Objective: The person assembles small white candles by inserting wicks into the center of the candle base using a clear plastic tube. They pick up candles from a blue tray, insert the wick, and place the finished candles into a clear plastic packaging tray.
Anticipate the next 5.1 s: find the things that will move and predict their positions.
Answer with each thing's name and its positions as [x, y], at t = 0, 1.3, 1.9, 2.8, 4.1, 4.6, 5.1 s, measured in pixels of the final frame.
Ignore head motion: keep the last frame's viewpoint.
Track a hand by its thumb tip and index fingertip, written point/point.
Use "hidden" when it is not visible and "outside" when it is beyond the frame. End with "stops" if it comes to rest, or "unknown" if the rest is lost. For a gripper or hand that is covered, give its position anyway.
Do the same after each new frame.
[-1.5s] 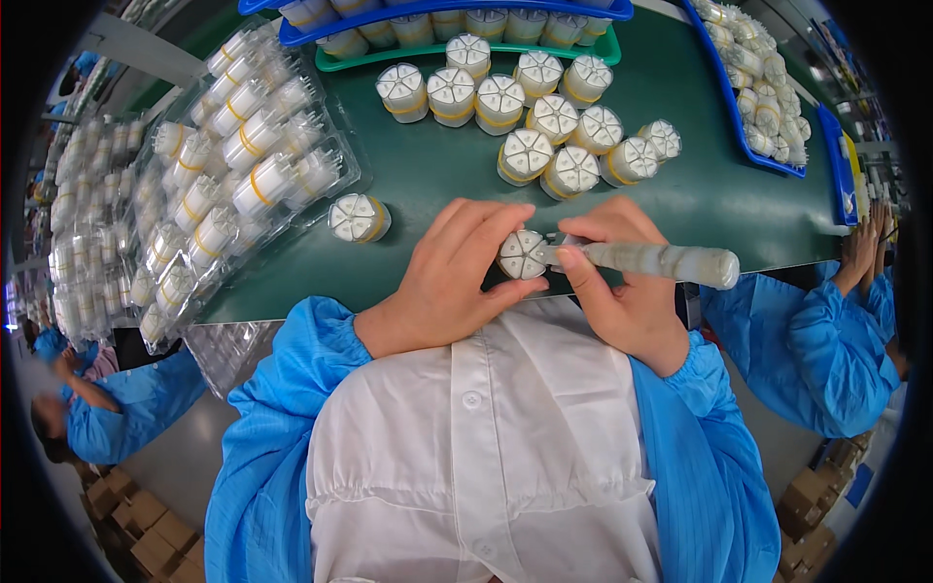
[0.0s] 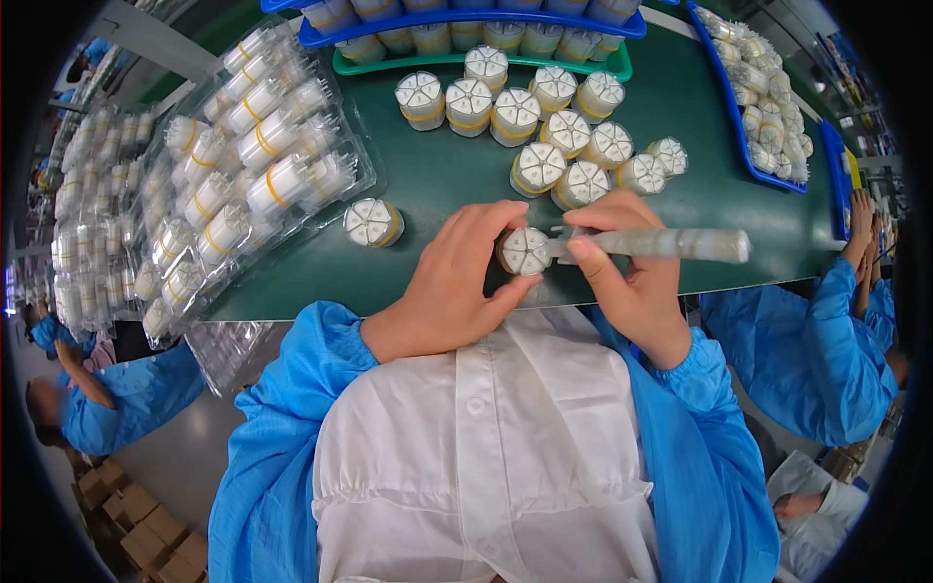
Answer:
clear plastic tube tool: [652, 243] [655, 254] [632, 261] [630, 262] [629, 266] [691, 269] [655, 248]
white candle bundle with yellow band: [523, 251] [462, 297] hidden hidden hidden hidden hidden
white candle bundle with yellow band: [536, 169] [536, 169] [536, 169] [536, 169] [536, 169] [536, 169] [542, 239]
white candle bundle with yellow band: [188, 137] [188, 137] [188, 137] [188, 137] [199, 155] hidden hidden
left hand: [523, 281]/[524, 208] [464, 317]/[469, 248] [393, 238]/[358, 191] [163, 126]/[153, 131] [207, 149]/[214, 123] [495, 233]/[498, 182] [547, 263]/[547, 200]
right hand: [566, 246]/[570, 219] [572, 251]/[573, 226] [560, 263]/[560, 238] [562, 266]/[560, 239] [562, 271]/[559, 245] [613, 249]/[620, 221] [589, 240]/[596, 217]

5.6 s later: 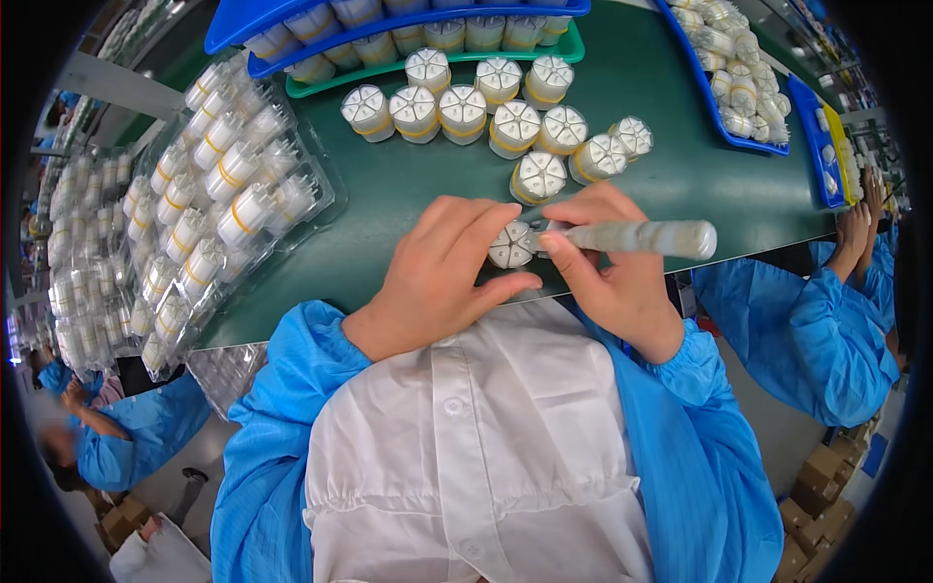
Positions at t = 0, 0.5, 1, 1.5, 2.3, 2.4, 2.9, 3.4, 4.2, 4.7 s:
clear plastic tube tool: [627, 238] [633, 233] [641, 234] [642, 236] [632, 222] [628, 222] [673, 235] [665, 236] [648, 230] [647, 219]
white candle bundle with yellow band: [512, 245] [515, 244] [518, 246] [520, 246] [520, 243] [518, 244] [464, 222] [409, 202] stops
white candle bundle with yellow band: [538, 178] [538, 178] [538, 178] [538, 178] [538, 178] [538, 178] [538, 178] [536, 236] stops
left hand: [523, 278]/[514, 211] [519, 276]/[521, 210] [519, 276]/[525, 210] [521, 279]/[519, 210] [525, 276]/[524, 200] [526, 274]/[524, 203] [492, 223]/[493, 163] [543, 269]/[549, 176] [533, 265]/[547, 200] [533, 269]/[538, 197]
right hand: [542, 241]/[549, 215] [551, 238]/[557, 213] [557, 235]/[562, 209] [559, 237]/[562, 210] [550, 232]/[553, 205] [549, 232]/[551, 206] [600, 224]/[603, 207] [585, 230]/[589, 205] [568, 230]/[573, 205] [567, 226]/[572, 201]

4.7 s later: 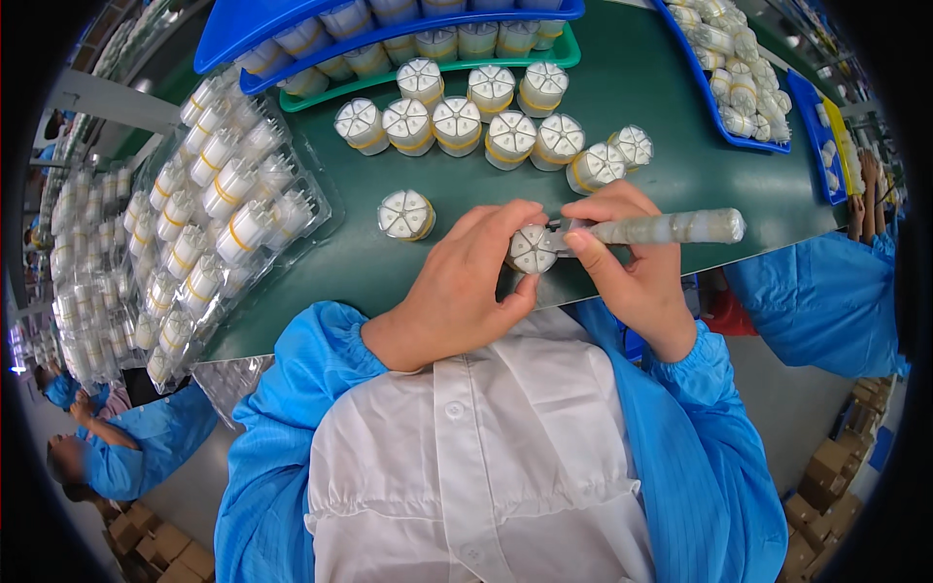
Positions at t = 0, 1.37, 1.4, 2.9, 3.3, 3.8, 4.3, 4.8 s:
clear plastic tube tool: [647, 229] [646, 221] [656, 222] [603, 255] [599, 255] [595, 256] [576, 250] [615, 207]
white candle bundle with yellow band: [362, 125] [362, 125] [362, 125] [362, 125] [362, 125] [362, 125] [409, 175] [460, 231]
left hand: [533, 280]/[537, 208] [535, 280]/[539, 206] [531, 285]/[536, 210] [159, 169]/[169, 123] [148, 260]/[145, 199] [146, 261]/[143, 252] [374, 143]/[364, 88] [479, 259]/[463, 198]
right hand: [567, 238]/[571, 212] [567, 230]/[568, 206] [573, 227]/[574, 204] [541, 265]/[538, 241] unknown

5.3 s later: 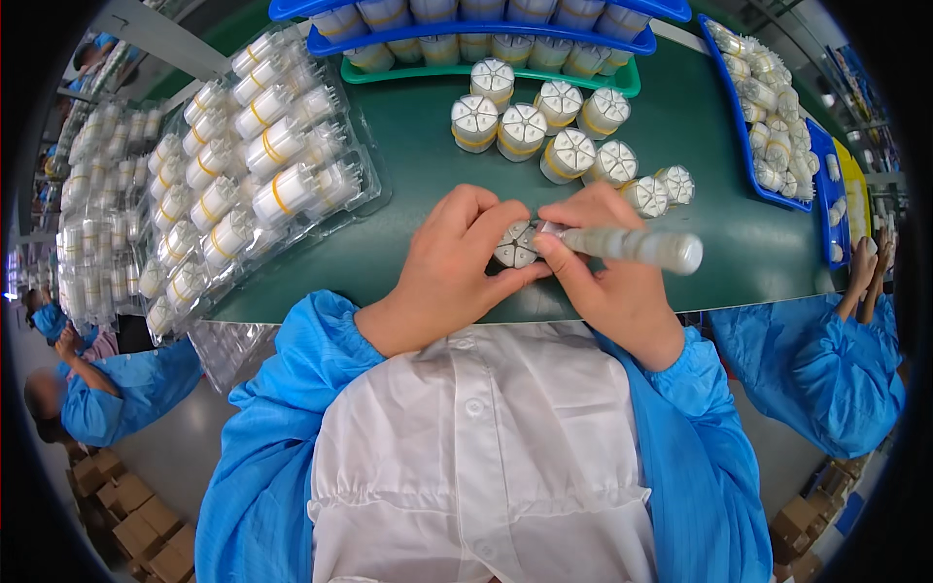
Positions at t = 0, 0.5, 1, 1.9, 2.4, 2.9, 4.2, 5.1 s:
clear plastic tube tool: [620, 245] [627, 228] [633, 219] [637, 205] [628, 198] [643, 246] [655, 217] [645, 216]
white candle bundle with yellow band: [516, 243] [516, 243] [517, 239] [510, 228] [512, 226] hidden [414, 195] [414, 195]
white candle bundle with yellow band: [474, 122] [474, 122] [474, 122] [474, 122] [474, 122] [476, 121] [532, 233] [533, 232]
left hand: [527, 273]/[518, 217] [524, 270]/[529, 209] [524, 269]/[528, 197] [511, 255]/[508, 181] [525, 258]/[522, 186] [472, 150]/[468, 92] [533, 263]/[537, 190] [528, 254]/[536, 177]
right hand: [539, 238]/[549, 217] [545, 233]/[550, 214] [549, 229]/[553, 207] [552, 215]/[554, 194] [547, 214]/[547, 191] [571, 246]/[572, 221] [576, 222]/[579, 201] [565, 224]/[567, 201]

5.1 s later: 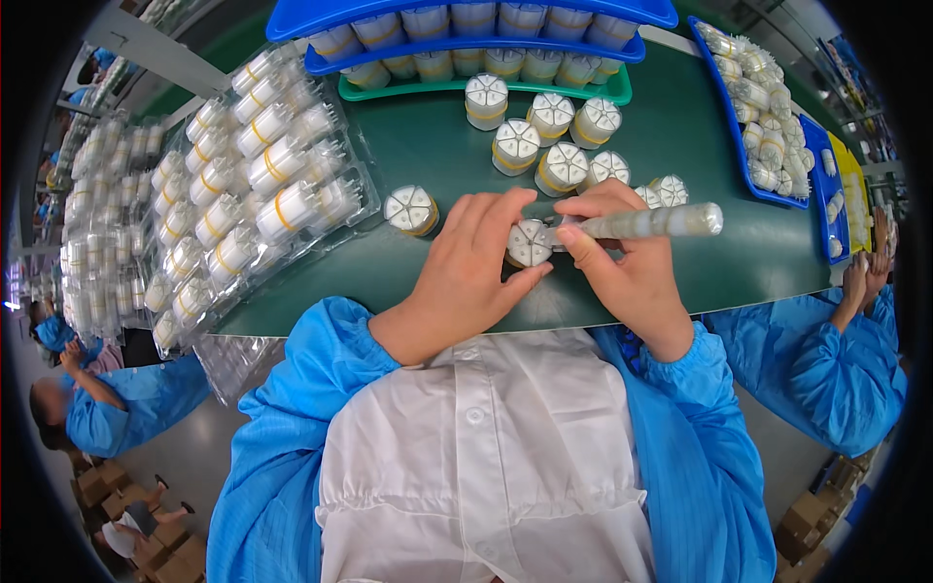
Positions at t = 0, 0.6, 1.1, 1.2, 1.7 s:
clear plastic tube tool: [637, 223] [642, 220] [632, 217] [639, 226] [620, 256]
left hand: [525, 265]/[530, 189] [523, 268]/[530, 191] [537, 274]/[546, 197] [530, 281]/[538, 204] [430, 238]/[407, 173]
right hand: [559, 235]/[561, 212] [563, 230]/[564, 207] [559, 228]/[557, 206] [563, 230]/[562, 206] [551, 261]/[551, 237]

